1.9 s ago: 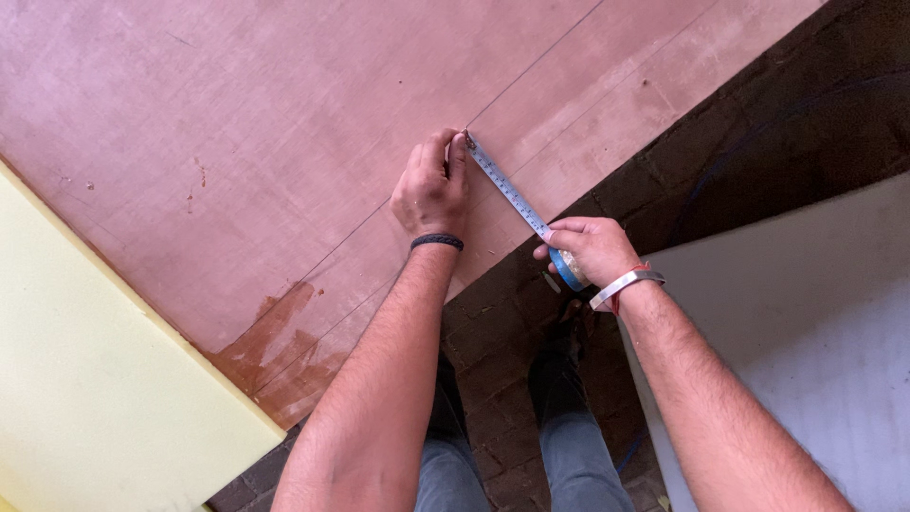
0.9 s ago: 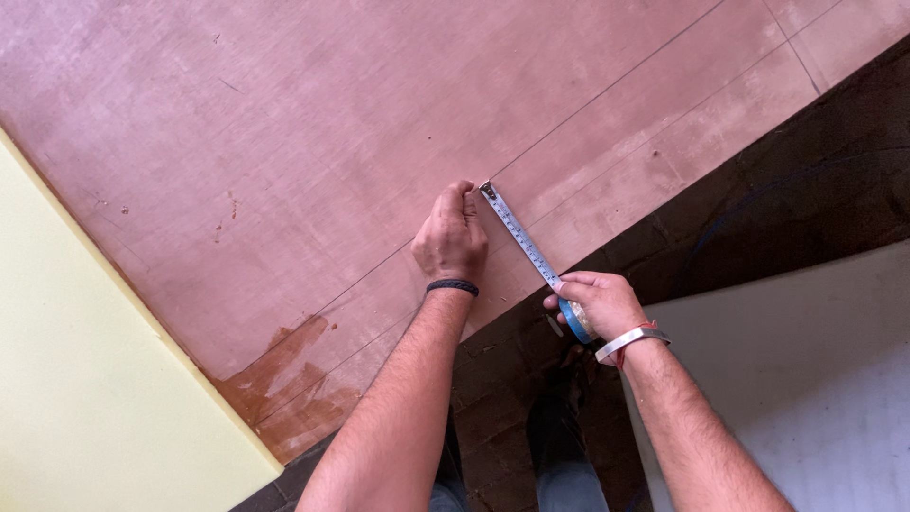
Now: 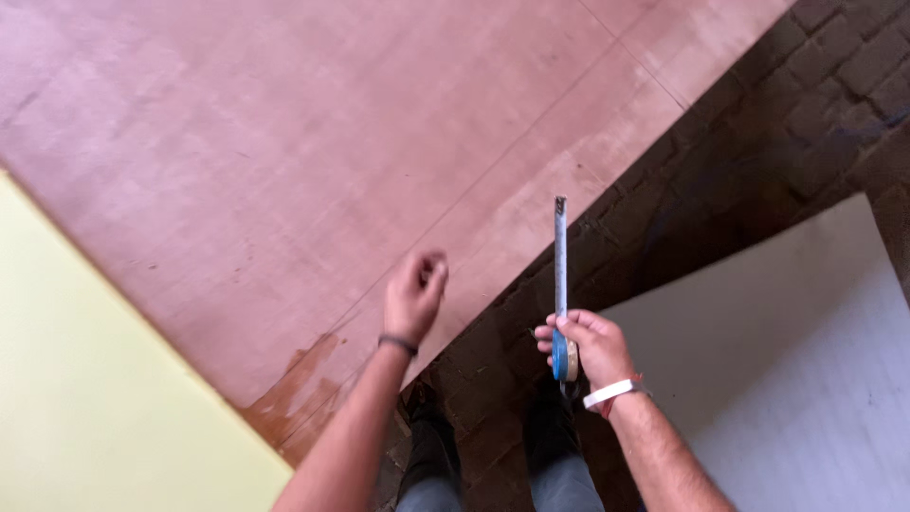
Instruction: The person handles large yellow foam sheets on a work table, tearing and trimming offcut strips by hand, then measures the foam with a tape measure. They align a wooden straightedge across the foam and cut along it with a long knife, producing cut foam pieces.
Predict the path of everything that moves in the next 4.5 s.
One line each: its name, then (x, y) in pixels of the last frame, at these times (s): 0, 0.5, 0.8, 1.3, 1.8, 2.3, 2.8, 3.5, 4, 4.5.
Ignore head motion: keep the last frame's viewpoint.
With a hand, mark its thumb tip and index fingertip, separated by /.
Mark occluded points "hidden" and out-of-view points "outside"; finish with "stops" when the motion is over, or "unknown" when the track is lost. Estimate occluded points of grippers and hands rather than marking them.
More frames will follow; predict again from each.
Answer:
blue tape measure: (564, 357) (468, 440) outside outside outside outside outside outside outside outside
left hand: (443, 265)/(441, 257) outside outside outside outside outside outside outside outside outside
right hand: (563, 319)/(550, 321) (445, 391)/(434, 394) (361, 473)/(354, 483) outside outside outside outside outside outside outside

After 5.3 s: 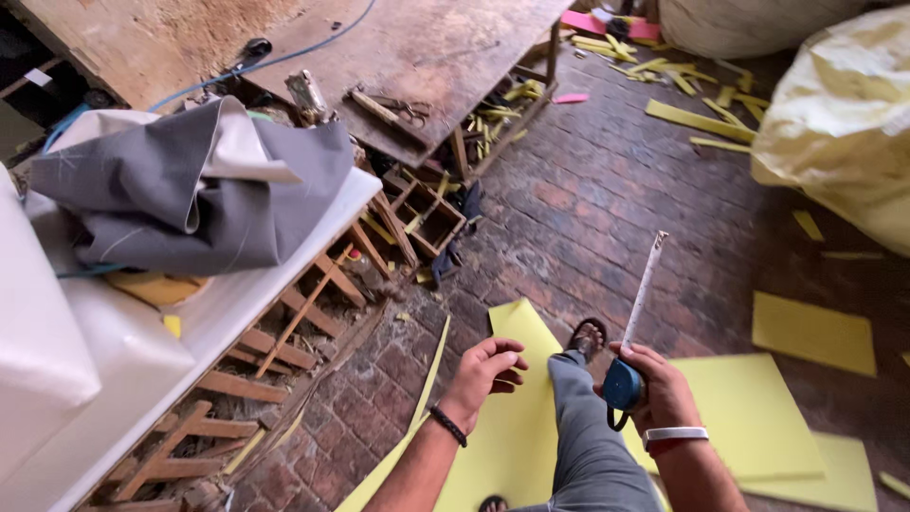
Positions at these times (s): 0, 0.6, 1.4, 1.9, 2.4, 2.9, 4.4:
blue tape measure: (621, 385) (578, 151) (527, 49) (538, 13) (532, 20) (478, 30) (487, 97)
left hand: (511, 356)/(520, 351) (575, 131)/(568, 133) (527, 30)/(535, 38) outside/(541, 4) (529, 2)/(529, 14) (467, 14)/(470, 21) (476, 86)/(478, 95)
right hand: (631, 351)/(617, 348) (578, 132)/(571, 132) outside outside outside outside (491, 62)/(484, 64)

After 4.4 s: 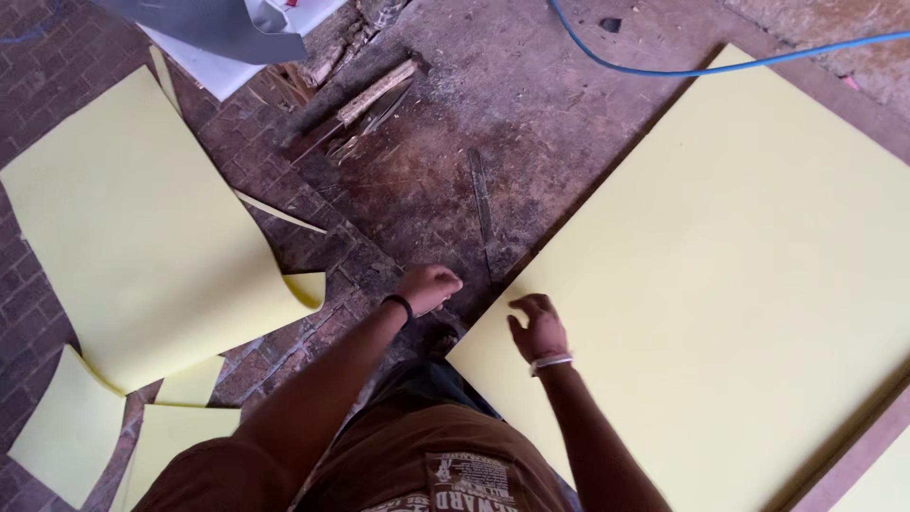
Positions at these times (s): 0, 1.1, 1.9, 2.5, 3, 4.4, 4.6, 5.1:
blue tape measure: (438, 299) (454, 302) (516, 511) outside outside outside outside (197, 446)
long hacksaw blade: (481, 210) (557, 327) outside outside outside (33, 438) (87, 417) (171, 372)
left hand: (458, 285)/(453, 287) (478, 289)/(486, 288) outside outside outside outside (59, 508)/(75, 500) (187, 440)/(199, 435)
right hand: (510, 316)/(511, 304) (510, 356)/(509, 356) outside outside outside (122, 419)/(133, 425) (145, 401)/(159, 400) (206, 370)/(216, 370)

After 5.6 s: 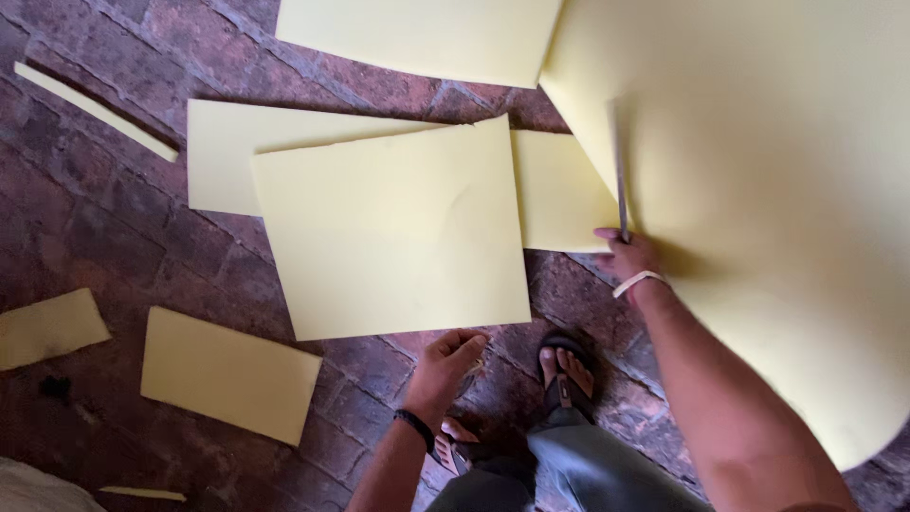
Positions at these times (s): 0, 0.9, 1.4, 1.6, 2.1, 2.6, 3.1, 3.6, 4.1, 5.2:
blue tape measure: (469, 368) hidden hidden hidden hidden outside outside outside outside outside
long hacksaw blade: (620, 182) hidden hidden hidden hidden outside outside outside outside outside
small rectangular yellow foam piece: (394, 232) (370, 206) hidden hidden hidden hidden hidden hidden hidden hidden
left hand: (480, 341)/(486, 343) outside/(367, 416) unknown

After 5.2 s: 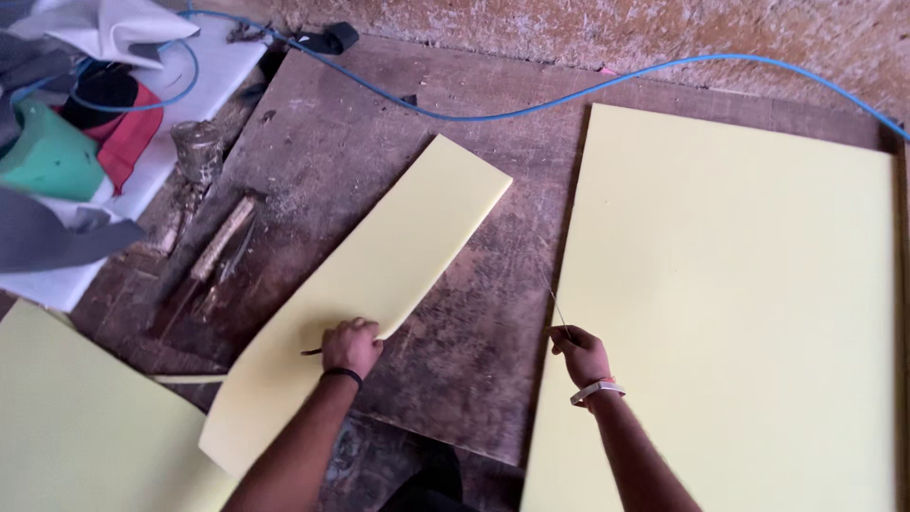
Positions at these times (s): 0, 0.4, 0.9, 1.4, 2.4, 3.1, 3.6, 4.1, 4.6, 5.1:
blue tape measure: (350, 343) (466, 247) (390, 313) (390, 339) (458, 362) (397, 348) (398, 345) (397, 349) (405, 357) (410, 351)
long hacksaw blade: (560, 316) (551, 292) (545, 340) (555, 350) (500, 339) (532, 347) (532, 351) (483, 405) (442, 405) (428, 418)
long yellow foam strip: (355, 299) (450, 264) (486, 255) (515, 296) stops
left hand: (378, 342)/(371, 335) (494, 248)/(484, 246) (420, 309)/(398, 284) (411, 328)/(408, 326) (469, 353)/(473, 346) (409, 355)/(409, 351) (408, 351)/(408, 347) (409, 354)/(407, 351) (414, 360)/(413, 354) (419, 354)/(417, 349)
right hand: (553, 333)/(546, 331) (533, 332)/(527, 330) (527, 354)/(529, 345) (532, 374)/(533, 367) (470, 372)/(467, 379) (500, 383)/(520, 392) (507, 381)/(522, 394) (488, 393)/(501, 382) (453, 411)/(464, 414) (427, 408)/(445, 396)

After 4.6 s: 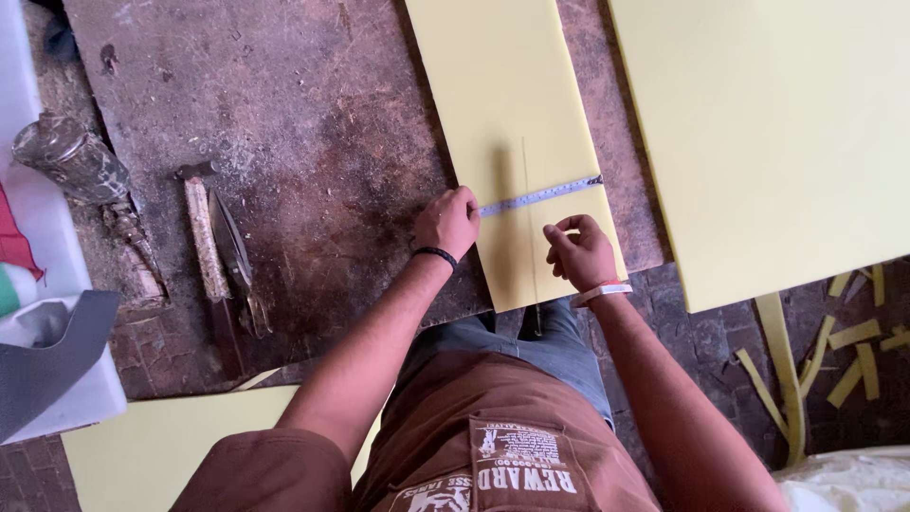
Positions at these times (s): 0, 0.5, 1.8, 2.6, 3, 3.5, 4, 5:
blue tape measure: (465, 215) (464, 207) (468, 198) (470, 186) outside outside outside outside
long hacksaw blade: (532, 236) (526, 255) (537, 286) (556, 313) (555, 190) (529, 141) (491, 89) (497, 84)
left hand: (475, 212)/(471, 208) (475, 204)/(470, 200) (479, 194)/(475, 193) (483, 187)/(483, 186) outside outside outside outside
right hand: (550, 233)/(557, 231) (520, 247)/(530, 226) (537, 279)/(534, 248) (548, 288)/(547, 251) (546, 176)/(551, 133) (517, 117)/(520, 77) (484, 65)/(479, 25) (490, 65)/(485, 27)

